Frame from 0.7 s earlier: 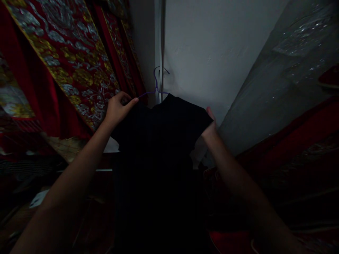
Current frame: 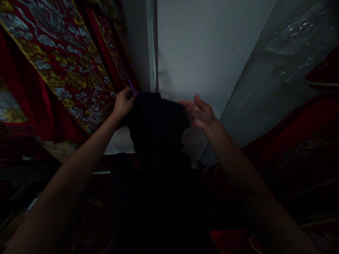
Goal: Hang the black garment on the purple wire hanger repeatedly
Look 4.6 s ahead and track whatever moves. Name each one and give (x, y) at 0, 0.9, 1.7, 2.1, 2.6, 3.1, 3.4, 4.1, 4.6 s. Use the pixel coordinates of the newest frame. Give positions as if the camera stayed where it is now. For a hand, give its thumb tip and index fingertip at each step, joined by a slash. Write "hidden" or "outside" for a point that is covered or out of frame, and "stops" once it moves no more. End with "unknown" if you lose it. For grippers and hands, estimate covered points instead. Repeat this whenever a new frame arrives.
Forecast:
black short-sleeved garment: (158, 155) (153, 158) (154, 159) (155, 162) (154, 164) (159, 165) (158, 163) (157, 163) (152, 174)
purple wire hanger: (135, 94) (168, 100) (159, 97) stops
right hand: (192, 93)/(170, 107) (178, 130)/(184, 108) (164, 137)/(159, 140) (160, 145)/(160, 155) (158, 149)/(159, 156) (160, 139)/(159, 145) (161, 106)/(159, 110) (160, 119)/(161, 125) (151, 146)/(154, 152)

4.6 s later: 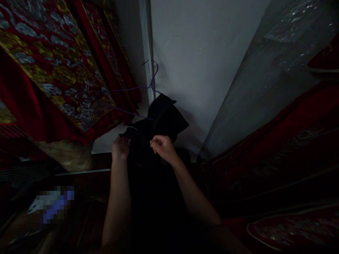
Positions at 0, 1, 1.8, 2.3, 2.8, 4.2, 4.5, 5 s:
black short-sleeved garment: (151, 169) (156, 168) (157, 168) (155, 169) (158, 166) (158, 156) (159, 151) (164, 158)
purple wire hanger: (150, 92) (150, 92) (150, 92) (150, 92) (159, 91) (155, 89) (157, 78) (143, 88)
right hand: (149, 142)/(152, 147) (166, 112)/(163, 111) (178, 112)/(187, 119) (178, 114)/(184, 120) (180, 122)/(179, 110) unknown

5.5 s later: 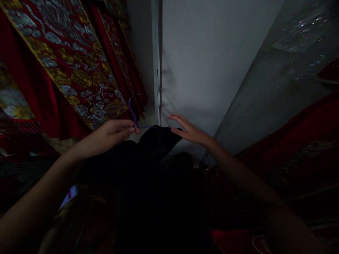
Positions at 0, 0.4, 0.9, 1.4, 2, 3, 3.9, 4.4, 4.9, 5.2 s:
black short-sleeved garment: (151, 169) (155, 156) (159, 162) (161, 166) (163, 168) (160, 164) (159, 163) (154, 161) (156, 172) (160, 186)
purple wire hanger: (137, 127) (146, 92) (159, 94) (157, 96) stops
left hand: (138, 131)/(136, 135) (133, 104)/(133, 98) (163, 146)/(162, 146) (161, 152)/(152, 143) (161, 155)/(158, 149) (158, 155)/(156, 148) (161, 106)/(159, 111) (123, 88)/(123, 95) (127, 127)/(131, 131) (155, 129)/(155, 130)
right hand: (172, 131)/(169, 125) (185, 93)/(186, 98) (198, 103)/(198, 107) (161, 154)/(163, 155) (162, 151)/(163, 155) (162, 104)/(162, 108) (162, 108)/(163, 115) (160, 132)/(160, 137) (154, 144)/(157, 149) (151, 144)/(151, 138)

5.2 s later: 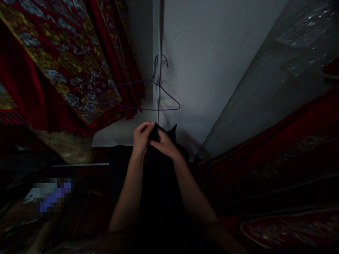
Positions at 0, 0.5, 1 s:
black short-sleeved garment: (158, 180) (156, 169) (145, 161)
left hand: (153, 123)/(153, 124) (154, 144)/(150, 150) (141, 139)/(141, 137)
right hand: (149, 138)/(149, 132) (168, 121)/(170, 121) (167, 106)/(170, 111)

